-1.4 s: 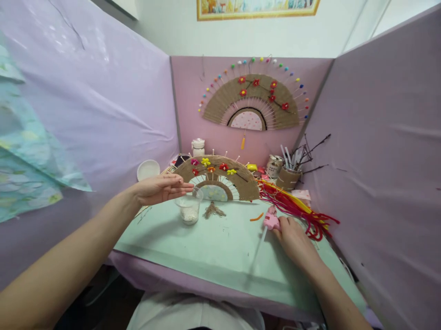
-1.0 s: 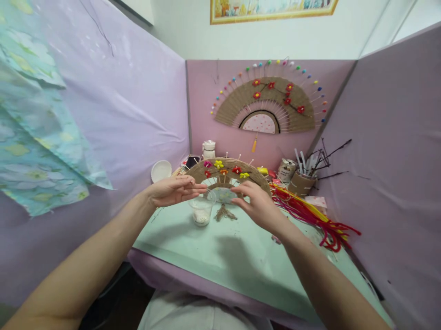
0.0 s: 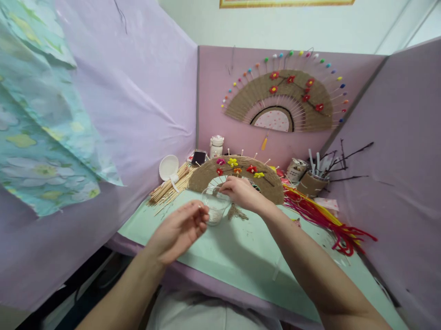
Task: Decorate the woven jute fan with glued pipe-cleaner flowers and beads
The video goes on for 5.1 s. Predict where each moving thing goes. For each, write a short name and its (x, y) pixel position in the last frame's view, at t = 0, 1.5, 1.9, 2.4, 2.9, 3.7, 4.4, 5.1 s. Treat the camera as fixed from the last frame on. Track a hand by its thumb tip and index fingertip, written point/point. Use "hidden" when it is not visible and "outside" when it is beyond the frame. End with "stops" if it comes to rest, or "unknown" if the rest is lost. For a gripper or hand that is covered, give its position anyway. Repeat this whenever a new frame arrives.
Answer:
pink hot glue gun: hidden (322, 232) (312, 237) (311, 239) (311, 239) (310, 240) (308, 241) (306, 241)
small white bead: (207, 216) (276, 218) (274, 213) (275, 213) (275, 214) stops
left hand: (201, 204)/(200, 207) (278, 218)/(276, 216) (277, 212)/(272, 213) (275, 213)/(273, 213) (274, 215)/(273, 212) (275, 214)/(271, 213) (278, 217)/(270, 216) (279, 218)/(271, 216)

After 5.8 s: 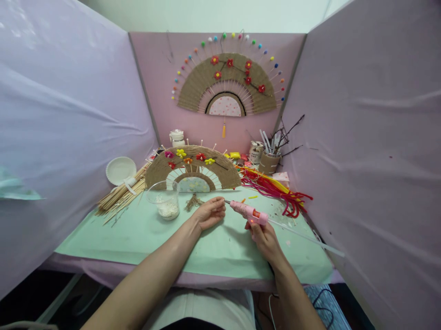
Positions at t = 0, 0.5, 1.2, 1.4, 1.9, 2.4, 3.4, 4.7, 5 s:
pink hot glue gun: (252, 214) (252, 215) (286, 220) (284, 221) (288, 221) (286, 221) stops
small white bead: (225, 200) (225, 200) (248, 176) (250, 149) hidden hidden hidden hidden hidden
left hand: (225, 201)/(221, 200) (225, 201)/(221, 200) (249, 178)/(242, 176) (249, 153)/(246, 150) (232, 157)/(234, 156) (233, 159)/(235, 158) unknown
right hand: (250, 220)/(247, 229) (250, 221)/(247, 229) (285, 225)/(270, 227) (285, 225)/(269, 229) (288, 225)/(270, 229) (287, 225)/(270, 229) (284, 226)/(269, 229) stops

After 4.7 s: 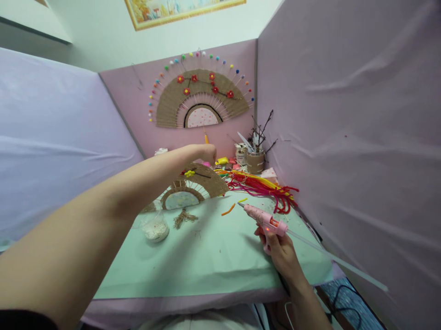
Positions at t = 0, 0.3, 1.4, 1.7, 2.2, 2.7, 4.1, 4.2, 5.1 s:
pink hot glue gun: (269, 223) (269, 223) (268, 223) (268, 224) (266, 225) (264, 229) stops
left hand: (212, 168)/(212, 164) (212, 167)/(213, 165) (220, 218)/(220, 211) (222, 217)/(225, 220) (225, 210)/(222, 215) (225, 215)/(222, 212) (224, 217)/(222, 214) stops
right hand: (267, 228)/(257, 235) (267, 228)/(256, 235) (266, 229)/(256, 233) (265, 230)/(257, 233) (264, 231)/(255, 235) (263, 235)/(253, 239) (260, 236)/(252, 242) stops

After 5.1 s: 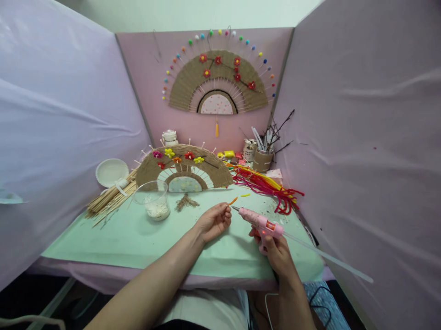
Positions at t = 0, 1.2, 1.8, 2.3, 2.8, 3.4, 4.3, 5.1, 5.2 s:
left hand: (228, 206)/(226, 206) (232, 205)/(229, 210) (232, 205)/(229, 210) (232, 206)/(229, 210) (231, 206)/(228, 210) (235, 201)/(231, 206) (234, 162)/(235, 161) (248, 161)/(248, 158) (246, 161)/(246, 159)
right hand: (263, 232)/(251, 235) (261, 230)/(254, 241) (260, 230)/(254, 240) (260, 230)/(254, 240) (259, 230)/(254, 240) (272, 231)/(258, 232) stops

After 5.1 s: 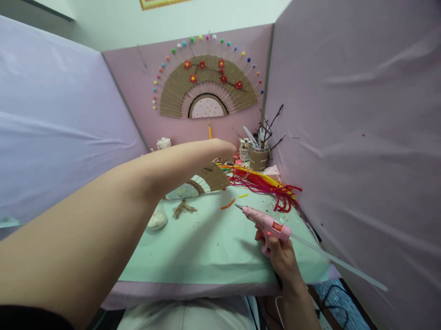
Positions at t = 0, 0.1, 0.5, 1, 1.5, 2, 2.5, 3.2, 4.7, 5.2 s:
left hand: (242, 161)/(240, 158) (239, 161)/(239, 159) (221, 163)/(228, 163) (220, 164)/(226, 166) (223, 162)/(227, 164) (221, 163)/(223, 166) (228, 162)/(224, 161) (232, 162)/(228, 159) unknown

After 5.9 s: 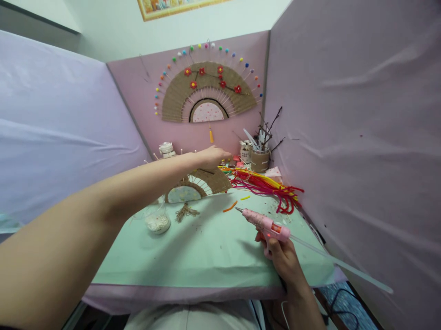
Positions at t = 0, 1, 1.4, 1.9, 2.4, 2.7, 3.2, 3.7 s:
left hand: (220, 166)/(230, 164) (219, 168)/(232, 164) (219, 168)/(232, 164) (219, 168)/(232, 165) (220, 168)/(232, 164) (219, 168)/(234, 164) (174, 152)/(181, 154) (103, 198)/(111, 204)

